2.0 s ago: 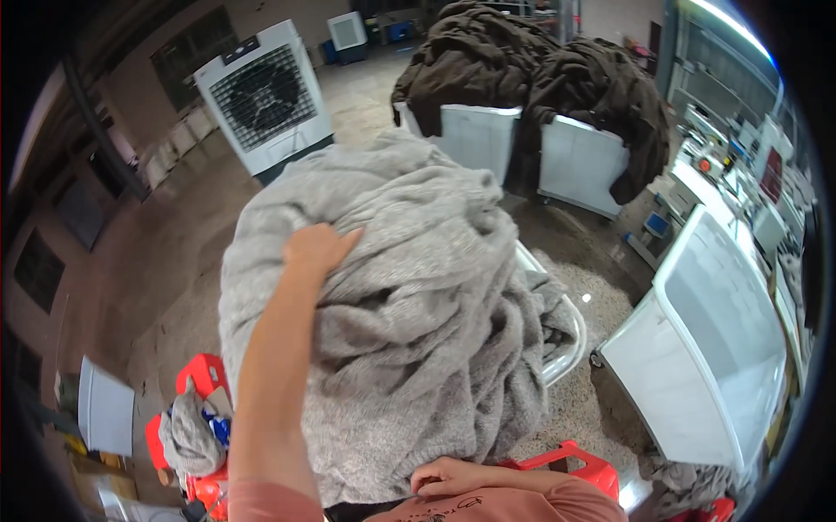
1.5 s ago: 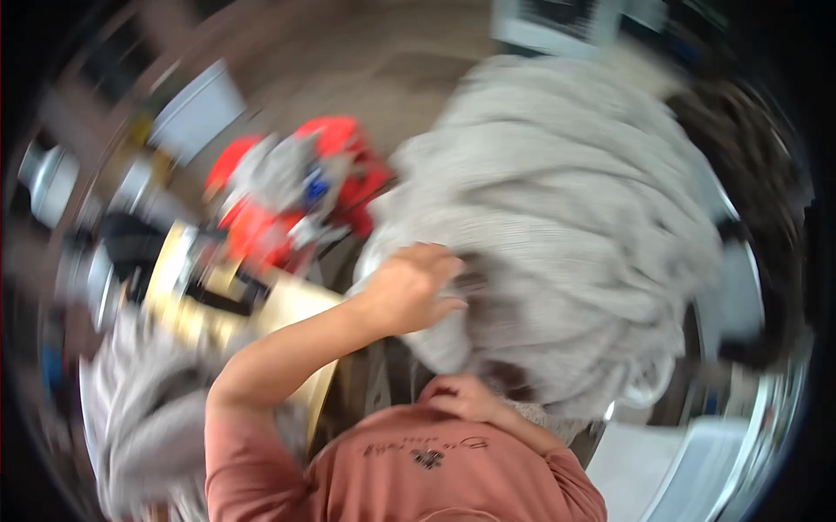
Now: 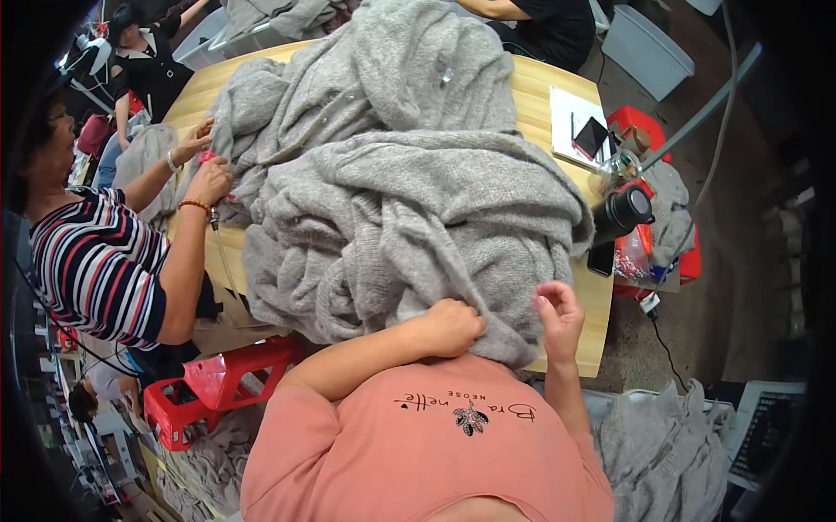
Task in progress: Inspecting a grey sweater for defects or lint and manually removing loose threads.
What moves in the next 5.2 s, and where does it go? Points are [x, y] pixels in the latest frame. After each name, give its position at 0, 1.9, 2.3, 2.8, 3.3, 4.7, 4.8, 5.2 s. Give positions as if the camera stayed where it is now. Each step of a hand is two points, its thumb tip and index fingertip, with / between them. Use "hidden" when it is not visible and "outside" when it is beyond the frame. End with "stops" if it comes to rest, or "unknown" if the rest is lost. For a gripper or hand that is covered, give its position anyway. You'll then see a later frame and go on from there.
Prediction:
grey knit cardigan: [451, 215] [464, 232] [485, 259] [508, 261] [517, 260] [530, 252] [525, 258] [522, 254]
left hand: [470, 339]/[468, 328] [411, 329]/[405, 315] [453, 331]/[439, 272] [446, 271]/[440, 251] [406, 256]/[413, 243] [443, 263]/[443, 243] [444, 285]/[447, 276] [451, 325]/[460, 318]
right hand: [534, 304]/[538, 293] [633, 299]/[633, 297] [498, 382]/[505, 381] [575, 330]/[608, 322] [584, 320]/[584, 313] [582, 344]/[590, 329] [543, 364]/[544, 355] [478, 335]/[479, 320]

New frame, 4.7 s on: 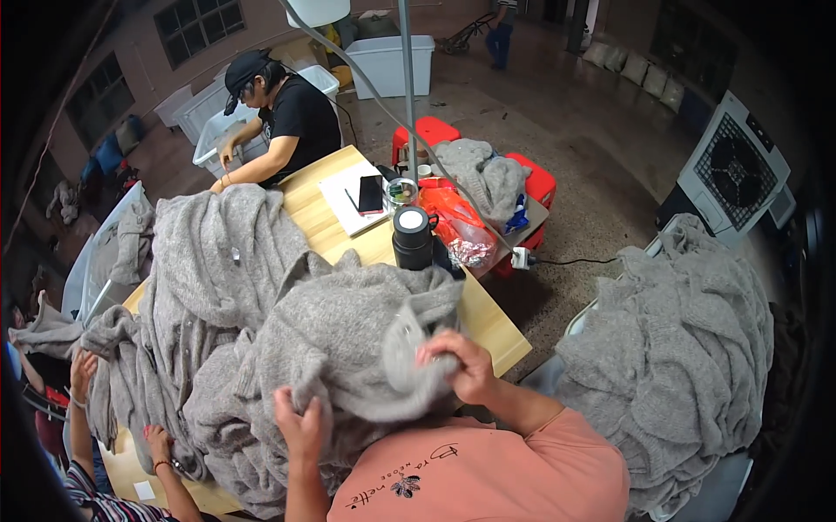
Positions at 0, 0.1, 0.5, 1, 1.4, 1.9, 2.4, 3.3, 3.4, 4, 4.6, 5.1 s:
grey knit cardigan: [359, 339] [363, 345] [360, 344] [358, 344] [355, 349] [336, 361] [329, 372] [321, 369] [323, 368] [327, 366] [319, 357] [326, 362]
left hand: [309, 399]/[297, 387] [324, 412]/[319, 405] [349, 433]/[349, 425] [351, 431]/[350, 426] [351, 432]/[355, 430] [310, 400]/[309, 389] [223, 414]/[223, 409] [341, 412]/[345, 411] [346, 415]/[347, 412] [335, 421]/[334, 410] [328, 410]/[329, 401] [346, 418]/[349, 412]
right hand: [441, 368]/[427, 358] [423, 409]/[409, 406] [364, 428]/[348, 420] [369, 425]/[361, 420] [362, 424]/[364, 420] [398, 400]/[393, 387] [462, 309]/[457, 303] [359, 413]/[353, 413] [357, 410]/[351, 411] [358, 401]/[345, 402] [348, 379]/[331, 378] [351, 401]/[344, 396]

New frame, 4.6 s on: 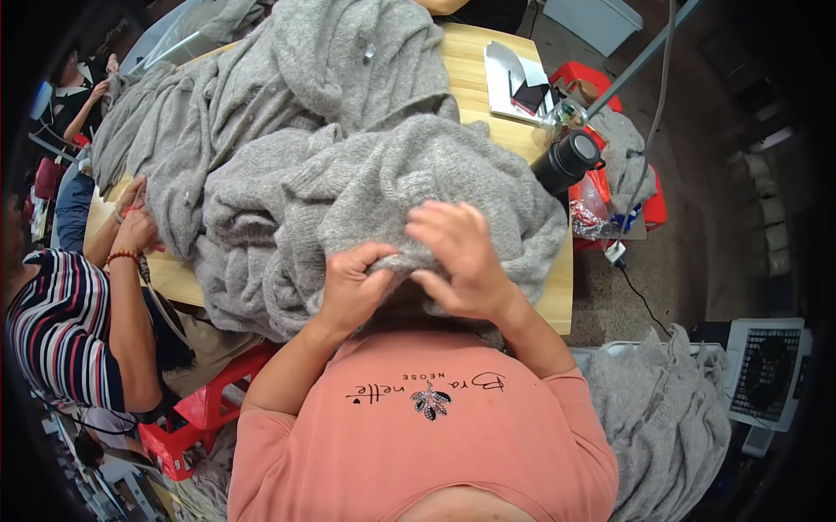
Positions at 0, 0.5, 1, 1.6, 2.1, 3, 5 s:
grey knit cardigan: [425, 202] [425, 212] [437, 221] [430, 223] [439, 223] [459, 233] [453, 231]
left hand: [388, 263]/[396, 255] [399, 284]/[408, 280] [368, 253]/[376, 245] [369, 258]/[369, 262] [419, 292]/[419, 288] [413, 290]/[417, 281] [402, 264]/[404, 257]
right hand: [441, 247]/[428, 234] [424, 271]/[422, 261] [464, 291]/[469, 277] [476, 275]/[473, 268] [461, 333]/[459, 329] [428, 290]/[425, 278] [477, 242]/[475, 229]

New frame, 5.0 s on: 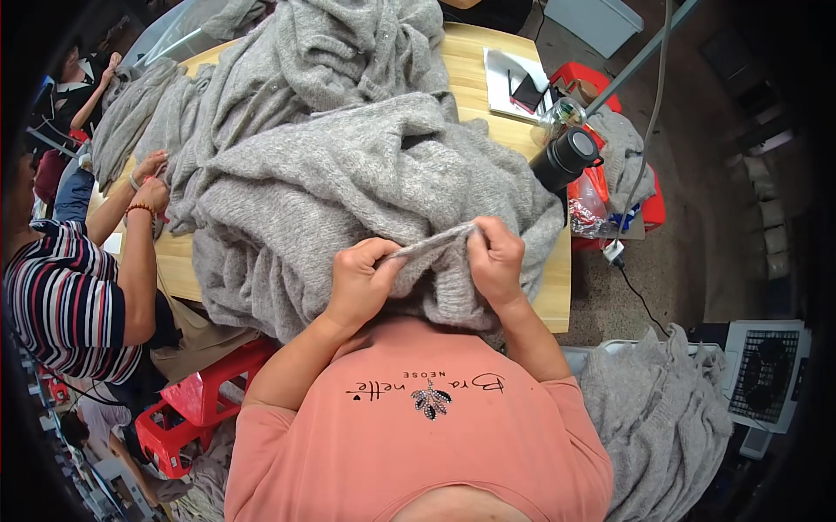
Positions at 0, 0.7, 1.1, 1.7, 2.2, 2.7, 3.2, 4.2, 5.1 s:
grey knit cardigan: [451, 228] [441, 216] [437, 240] [450, 238] [446, 224] [433, 219] [442, 220] [449, 232] [460, 243]
left hand: [399, 261]/[401, 255] [423, 288]/[422, 287] [374, 264]/[376, 264] [402, 261]/[402, 262] [410, 260]/[416, 263] [417, 271]/[422, 265] [420, 275]/[424, 268] [393, 267]/[399, 259] [376, 256]/[380, 252]
right hand: [474, 239]/[473, 227] [432, 283]/[431, 283] [457, 275]/[457, 247] [478, 284]/[475, 274] [431, 280]/[423, 273] [440, 271]/[429, 262] [445, 278]/[435, 272] [485, 244]/[476, 231] [485, 269]/[481, 254]

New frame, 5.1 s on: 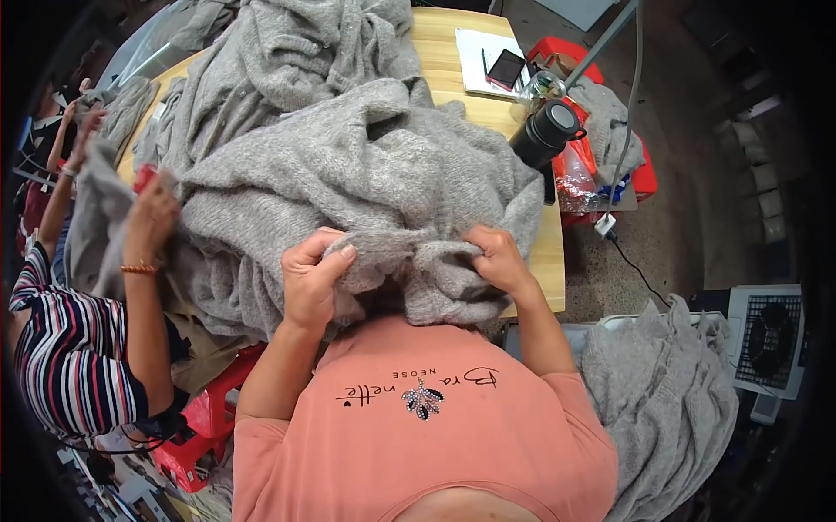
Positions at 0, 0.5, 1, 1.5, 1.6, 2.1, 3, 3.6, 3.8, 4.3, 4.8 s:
grey knit cardigan: [438, 228] [444, 222] [424, 207] [428, 204] [424, 197] [429, 197] [425, 206] [430, 209] [438, 213] [443, 219] [446, 217]
left hand: [351, 251]/[355, 246] [401, 254]/[399, 261] [402, 254]/[407, 265] [417, 258]/[422, 256] [416, 255]/[419, 250] [414, 262]/[418, 249] [409, 268]/[412, 258] [401, 269]/[401, 266] [395, 268]/[395, 267] [393, 277]/[397, 272] [389, 270]/[396, 269]
right hand: [469, 252]/[463, 237] [450, 311]/[425, 299] [428, 273]/[418, 268] [436, 264]/[423, 259] [435, 262]/[420, 255] [441, 260]/[420, 249] [440, 268]/[416, 257] [430, 274]/[415, 264] [431, 281]/[418, 265] [430, 284]/[421, 273] [422, 292]/[417, 276]

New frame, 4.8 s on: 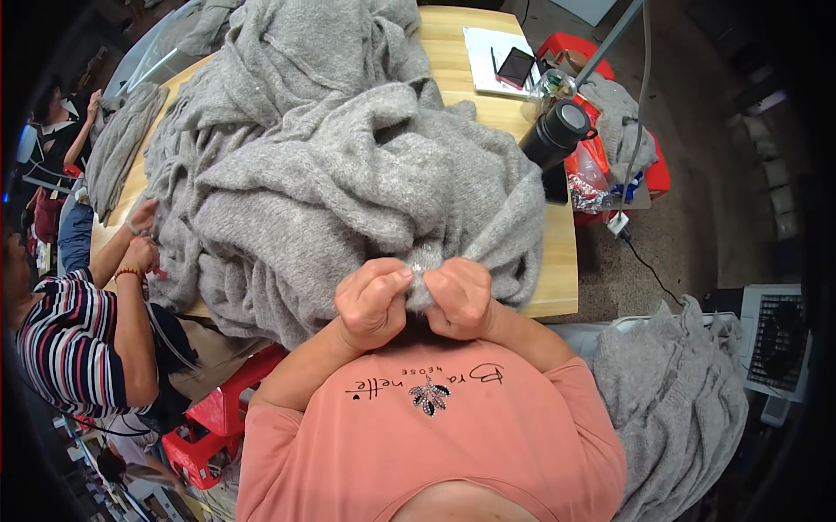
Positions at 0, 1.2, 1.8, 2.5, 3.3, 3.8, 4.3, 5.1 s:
grey knit cardigan: [457, 222] [454, 219] [452, 224] [451, 237] [457, 228] [454, 220] [450, 217] [456, 226]
left hand: [400, 274]/[407, 274] [408, 268]/[411, 268] [415, 290]/[413, 291] [363, 240]/[367, 244] [415, 262]/[422, 271] [410, 264]/[416, 255] [406, 274]/[415, 258] [421, 283]/[429, 282]
right hand: [433, 296]/[428, 281] [424, 270]/[421, 264] [418, 273]/[420, 274] [463, 284]/[456, 255] [444, 288]/[437, 283] [436, 272]/[423, 264] [449, 271]/[419, 255] [447, 274]/[445, 260]

